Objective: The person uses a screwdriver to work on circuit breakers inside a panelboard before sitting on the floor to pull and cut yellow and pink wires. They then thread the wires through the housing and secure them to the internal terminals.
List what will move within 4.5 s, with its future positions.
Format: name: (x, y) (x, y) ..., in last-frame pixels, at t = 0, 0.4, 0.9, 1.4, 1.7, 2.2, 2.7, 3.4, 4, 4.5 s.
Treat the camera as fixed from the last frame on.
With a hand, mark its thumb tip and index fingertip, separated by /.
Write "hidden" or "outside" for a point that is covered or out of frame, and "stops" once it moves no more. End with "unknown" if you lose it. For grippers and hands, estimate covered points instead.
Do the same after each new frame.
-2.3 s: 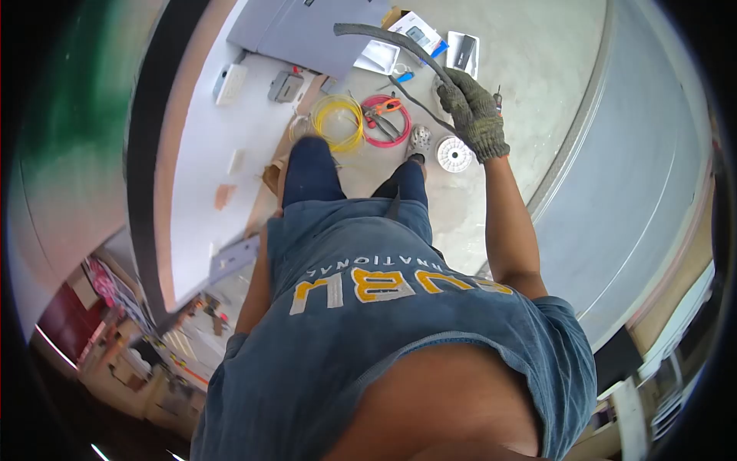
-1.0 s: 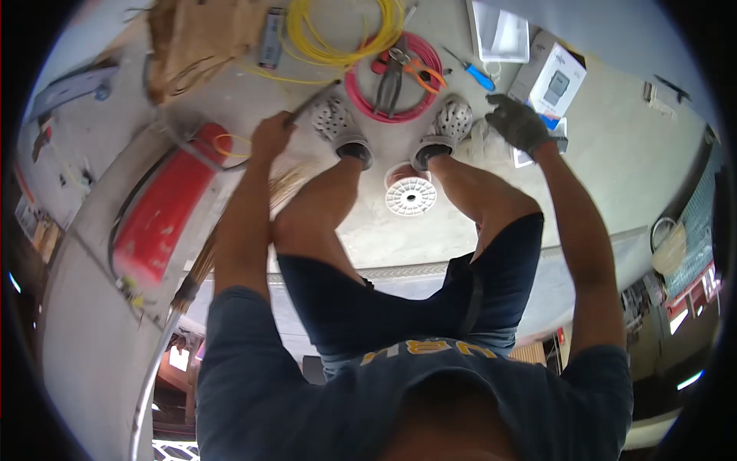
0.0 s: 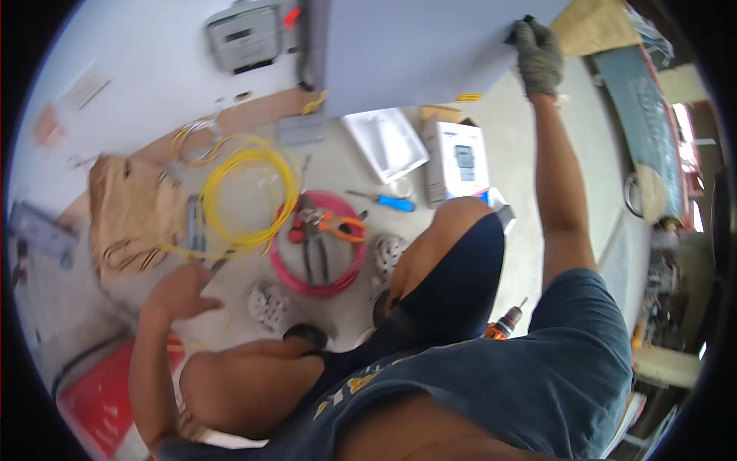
gray cable sheath: (129, 313) (130, 343) stops
pink wire coil: (318, 244) (318, 244) (318, 244) (318, 244) (315, 243) (329, 207) (279, 237) (290, 256) (295, 255) (316, 246)
orange-handled cutting pliers: (334, 224) (334, 224) (334, 224) (356, 203) (370, 208) (381, 206) (381, 206) (419, 199) (422, 156) (434, 172)
large dark-handled pliers: (313, 244) (313, 244) (319, 251) (372, 222) (393, 223) (405, 270) stops
red-handled screwdriver: (298, 219) (298, 219) (298, 219) (348, 192) (373, 197) (363, 262) stops
gray panelboard door: (426, 48) (446, 87) (468, 140) (435, 101) stops
left hand: (218, 309)/(208, 279) (233, 248)/(215, 229) (323, 242)/(295, 214) (372, 217)/(349, 207) (350, 263)/(338, 253) (346, 234)/(340, 226) (282, 192)/(295, 214) (274, 215)/(291, 236) (285, 231)/(297, 259) (306, 240)/(333, 251)
right hand: (517, 25)/(525, 25) (521, 34)/(524, 29) (542, 77)/(552, 72) (371, 216)/(368, 183) (377, 206)/(382, 179) (399, 202)/(362, 173) (417, 230)/(420, 223) (425, 275)/(428, 264) (464, 192)/(460, 185) (491, 241)/(439, 203)

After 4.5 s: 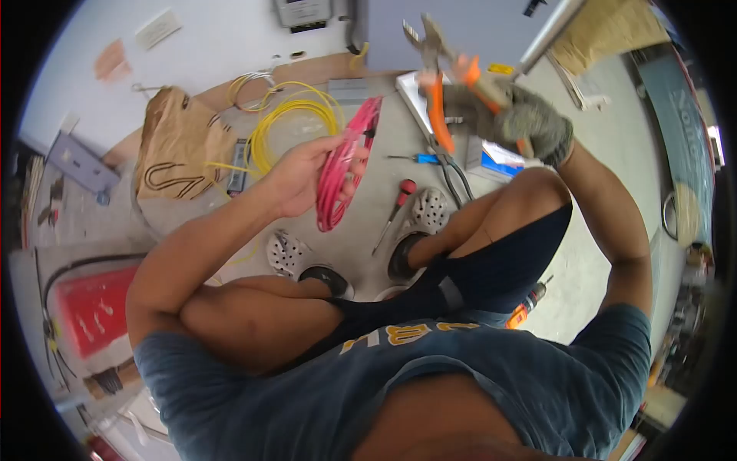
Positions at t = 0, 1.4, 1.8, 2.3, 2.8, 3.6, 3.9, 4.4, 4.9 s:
pink wire coil: (348, 164) (350, 158) (358, 188) (350, 197) (357, 198) (324, 186) (322, 187) (334, 158) (341, 154)
orange-handled cutting pliers: (449, 83) (420, 127) (417, 167) (399, 182) (410, 177) (415, 175) (401, 191) stops
left hand: (337, 137)/(360, 155) (357, 181)/(366, 156) (354, 208)/(368, 196) (345, 216)/(360, 197) (354, 217)/(369, 197) (332, 171)/(331, 167) (323, 183)/(321, 174) (318, 146)/(322, 134) (321, 145)/(319, 141)
right hand: (495, 123)/(450, 96) (457, 142)/(426, 114) (462, 183)/(440, 164) (425, 181)/(404, 177) (447, 176)/(423, 172) (424, 173)/(434, 161) (415, 186)/(409, 162) (349, 169)/(353, 154) (351, 166)/(362, 151)

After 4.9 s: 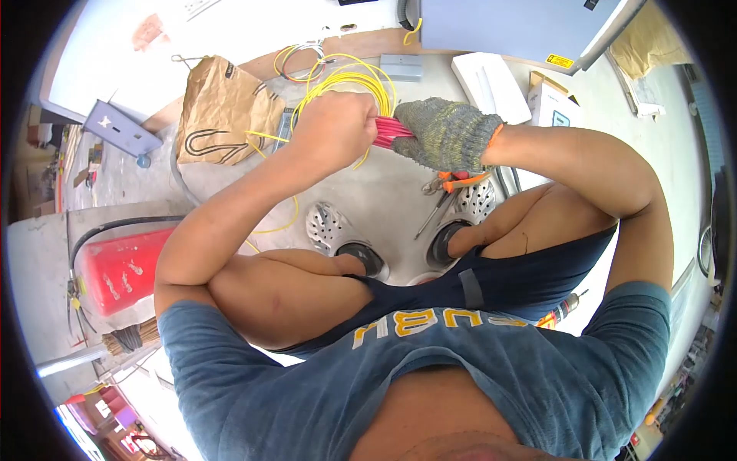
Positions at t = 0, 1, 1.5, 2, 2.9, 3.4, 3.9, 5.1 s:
pink wire coil: (389, 131) (386, 111) (376, 132) (394, 126) (386, 109) (416, 95) (406, 44) (397, 108)
left hand: (369, 120)/(366, 116) (372, 98)/(372, 91) (364, 101)/(362, 103) (292, 51)/(288, 46) (234, 36)/(248, 34) (144, 82)/(150, 72) (262, 244)/(257, 229) (321, 101)/(334, 111)
right hand: (399, 146)/(411, 131) (403, 121)/(411, 101) (410, 137)/(404, 110) (394, 102)/(408, 92) (395, 86)/(422, 90) (427, 58)/(448, 68) outside outside

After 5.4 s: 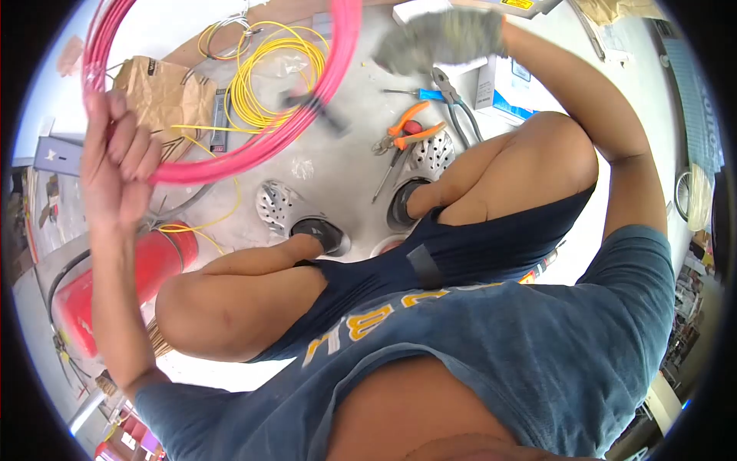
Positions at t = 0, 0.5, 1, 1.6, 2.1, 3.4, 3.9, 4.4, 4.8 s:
pink wire coil: (219, 86) (289, 144) (298, 144) (294, 121) (303, 133) (301, 136) (291, 141) (288, 140) (298, 154)
orange-handled cutting pliers: (407, 131) (399, 138) (466, 97) (380, 79) (331, 77) (323, 82) (328, 82) (328, 88) (349, 104)
left hand: (109, 104)/(131, 109) (276, 133)/(286, 129) (287, 147)/(301, 134) (268, 87)/(279, 91) (268, 85)/(284, 90) (265, 92)/(282, 95) (265, 96)/(273, 112) (269, 100)/(280, 112) (282, 115)/(286, 127)
right hand: (404, 60)/(398, 61) (403, 143)/(390, 134) (483, 101)/(474, 96) (390, 96)/(388, 96) (353, 96)/(345, 84) (360, 98)/(341, 86) (367, 89)/(324, 83) (368, 101)/(344, 92) (386, 95)/(357, 97)

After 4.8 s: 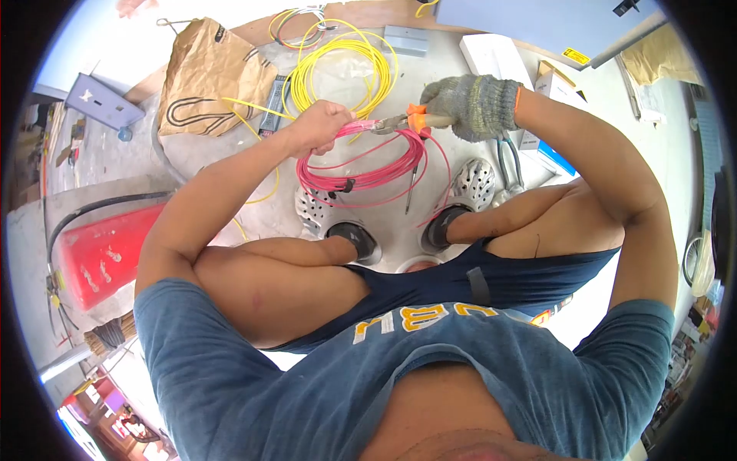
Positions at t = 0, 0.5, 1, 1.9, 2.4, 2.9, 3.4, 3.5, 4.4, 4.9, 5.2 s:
pink wire coil: (360, 157) (362, 148) (364, 143) (367, 145) (361, 145) (363, 145) (358, 145) (353, 143) (385, 97) (373, 47) (317, 135)
orange-handled cutting pliers: (417, 121) (410, 107) (413, 109) (409, 106) (401, 112) (397, 111) (411, 159) (433, 158) (485, 151) stops
left hand: (353, 115)/(354, 128) (352, 106)/(358, 118) (365, 95)/(370, 110) (358, 93)/(367, 106) (358, 94)/(361, 117) (361, 94)/(368, 110) (357, 93)/(366, 110) (351, 95)/(357, 105) (365, 25)/(365, 9) outside (285, 59)/(279, 56)
right hand: (459, 122)/(431, 117) (441, 130)/(407, 111) (450, 140)/(420, 118) (440, 138)/(412, 107) (434, 138)/(403, 112) (435, 133)/(404, 113) (443, 153)/(417, 149) (467, 154)/(446, 153) (402, 48)/(414, 62) (410, 29)/(399, 6) (403, 139)/(374, 91)

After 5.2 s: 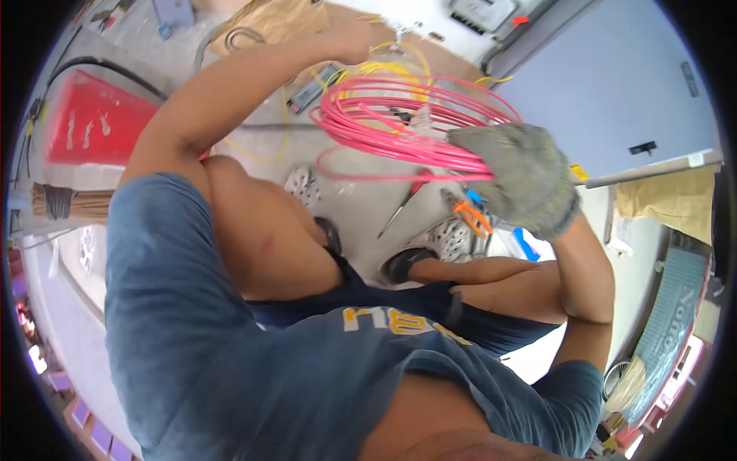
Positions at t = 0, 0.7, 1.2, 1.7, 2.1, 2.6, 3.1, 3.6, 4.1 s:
pink wire coil: (409, 127) (401, 157) (399, 129) (424, 130) (393, 206) (404, 209) (383, 203) (388, 198) (458, 238)
left hand: (365, 55)/(360, 50) (243, 202)/(248, 206) (378, 118)/(391, 76) (431, 63)/(420, 79) (408, 167)/(410, 158) (431, 82)/(419, 75) (249, 12)/outside (207, 92)/(212, 99) (565, 77)/(606, 22)
right hand: (469, 164)/(467, 123) (432, 161)/(429, 145) (409, 120)/(405, 98) (538, 170)/(529, 163) (542, 174)/(540, 158) (645, 119)/(632, 116) (652, 157)/(646, 119) (699, 165)/(682, 116) (609, 77)/(609, 41)

